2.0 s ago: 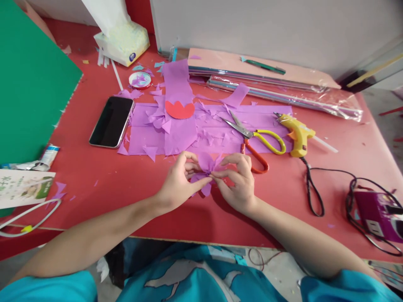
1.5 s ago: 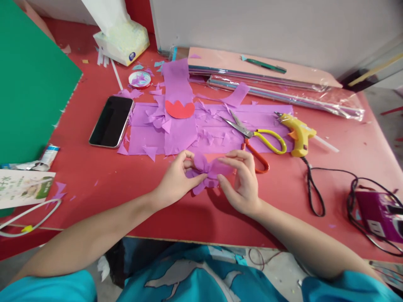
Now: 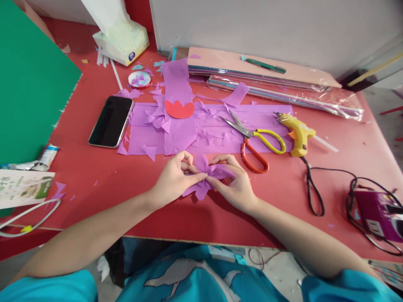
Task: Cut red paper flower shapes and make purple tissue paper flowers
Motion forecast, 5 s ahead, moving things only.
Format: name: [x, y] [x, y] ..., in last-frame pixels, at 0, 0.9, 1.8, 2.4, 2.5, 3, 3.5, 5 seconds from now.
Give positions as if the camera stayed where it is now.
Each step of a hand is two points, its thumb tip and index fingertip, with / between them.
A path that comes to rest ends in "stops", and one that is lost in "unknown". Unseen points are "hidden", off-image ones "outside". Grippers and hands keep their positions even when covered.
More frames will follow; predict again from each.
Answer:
purple tissue paper flower: [205, 176] [204, 165] [208, 173] [209, 163] [205, 154] [159, 101] [136, 76] [133, 69]
left hand: [208, 174]/[190, 166] [203, 166]/[191, 160] [206, 171]/[198, 162] [198, 163]/[191, 155] [194, 158]/[187, 151] [148, 113]/[139, 105] [130, 87]/[119, 77] [154, 128]/[156, 119]
right hand: [208, 175]/[209, 175] [204, 182]/[199, 175] [214, 170]/[217, 161] [226, 157]/[233, 156] [229, 155]/[236, 155] [219, 161]/[220, 166] [217, 162]/[216, 167] [220, 162]/[219, 169]

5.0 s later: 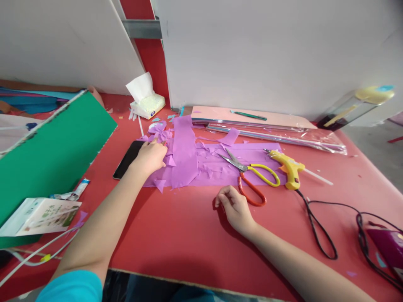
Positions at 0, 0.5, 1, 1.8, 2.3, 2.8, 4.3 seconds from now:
purple tissue paper flower: [169, 155] [169, 155] [169, 155] [169, 155] [169, 155] [169, 155] [149, 118]
red paper petal template: hidden [162, 127] [167, 127] [176, 127] [217, 186] [212, 195] [222, 182]
long purple tissue paper strip: [184, 147] [180, 148] [182, 143] [190, 142] [188, 165] [202, 157] [202, 157]
left hand: [166, 164]/[168, 157] [159, 142]/[163, 145] [170, 162]/[170, 156] [180, 150]/[185, 135] [214, 215]/[212, 195] [200, 203]/[196, 196] [147, 127]/[147, 124]
right hand: [221, 195]/[220, 202] [220, 194]/[221, 202] [219, 194]/[219, 199] [225, 194]/[224, 196] [229, 191]/[226, 178] [227, 194]/[222, 185] [236, 185]/[232, 181]

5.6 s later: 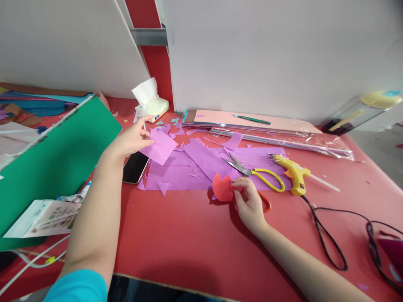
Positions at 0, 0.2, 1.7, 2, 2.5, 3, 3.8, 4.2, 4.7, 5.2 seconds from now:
red paper petal template: [223, 188] [222, 188] [222, 189] [220, 191] [221, 194] [220, 198] [221, 201] [224, 195] [215, 196] [220, 199]
long purple tissue paper strip: [207, 161] [207, 161] [207, 161] [207, 161] [207, 161] [205, 160] [207, 167] [211, 167] stops
small purple tissue paper square: [159, 147] [171, 134] [175, 129] stops
left hand: [156, 142]/[155, 119] [167, 133]/[157, 110] [154, 158]/[146, 137] [155, 161]/[145, 140] [213, 196]/[220, 194] [214, 175]/[213, 158] [203, 174]/[205, 157] [204, 191]/[214, 178] [206, 186]/[215, 174] [208, 172]/[213, 169]
right hand: [238, 191]/[234, 188] [237, 190]/[233, 188] [237, 192]/[232, 189] [236, 193]/[232, 190] [237, 193]/[234, 192] [236, 196]/[232, 196] [237, 193]/[233, 192] [237, 192]/[233, 192] [226, 197]/[225, 194] [233, 198]/[231, 193]

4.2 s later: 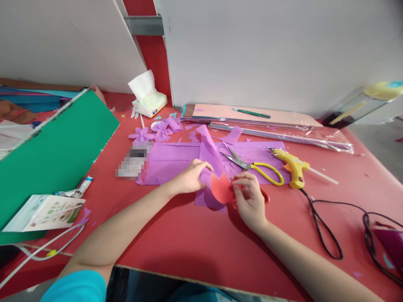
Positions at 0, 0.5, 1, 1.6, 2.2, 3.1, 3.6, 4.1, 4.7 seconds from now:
red paper petal template: [222, 189] [213, 190] [218, 193] [219, 189] [212, 186] [210, 185] [210, 185] stops
left hand: [203, 185]/[212, 172] [205, 180]/[214, 168] [206, 166]/[211, 164] [214, 183]/[217, 174] [208, 183]/[211, 175] [207, 174]/[207, 164] [206, 176]/[210, 171] [208, 180]/[211, 172] [207, 181]/[217, 174]
right hand: [236, 186]/[231, 185] [225, 191]/[223, 188] [232, 191]/[229, 187] [233, 189]/[237, 183] [227, 190]/[224, 194] [219, 200]/[209, 194] [221, 200]/[210, 194] [224, 203]/[210, 195] [225, 204]/[217, 202]

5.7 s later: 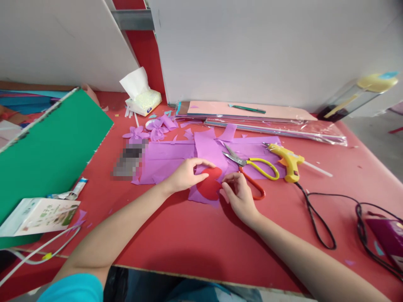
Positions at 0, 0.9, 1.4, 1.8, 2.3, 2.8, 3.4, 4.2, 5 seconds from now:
red paper petal template: [210, 184] [212, 187] [212, 190] [211, 186] [211, 186] [209, 185] [200, 194] [197, 190] [194, 183]
scissors with red and yellow handles: [244, 164] [244, 164] [244, 164] [244, 164] [244, 164] [244, 164] [244, 163] [249, 164] [262, 183]
left hand: [207, 174]/[214, 167] [208, 174]/[214, 163] [211, 180]/[220, 167] [212, 176]/[217, 163] [212, 176]/[218, 169] [209, 175]/[216, 167] [200, 182]/[212, 173] [198, 177]/[209, 159] [195, 169]/[204, 148]
right hand: [225, 184]/[226, 182] [223, 184]/[230, 173] [221, 187]/[225, 177] [219, 187]/[222, 187] [219, 185]/[225, 193] [221, 183]/[227, 189] [246, 171]/[245, 168] [257, 179]/[254, 165] [266, 196]/[262, 197]

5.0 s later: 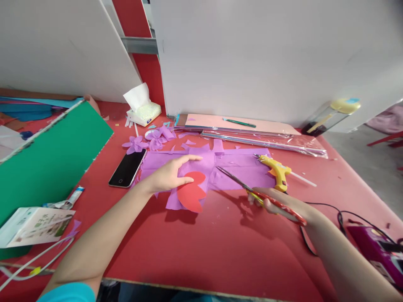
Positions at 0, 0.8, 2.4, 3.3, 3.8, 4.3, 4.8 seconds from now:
red paper petal template: [191, 192] [193, 204] [194, 205] [193, 204] [193, 202] [193, 203] [197, 213]
long purple tissue paper strip: [198, 169] [197, 178] [199, 180] [199, 178] [194, 178] [194, 179] [198, 186]
scissors with red and yellow handles: [253, 192] [245, 202] hidden [243, 202] [242, 201] [242, 203] [242, 206]
left hand: [192, 179]/[201, 159] [195, 189]/[208, 167] [196, 191]/[211, 168] [195, 189]/[209, 168] [196, 189]/[209, 168] [196, 190]/[209, 168] [202, 198]/[215, 175]
right hand: [257, 204]/[254, 206] [256, 215]/[245, 217] unknown

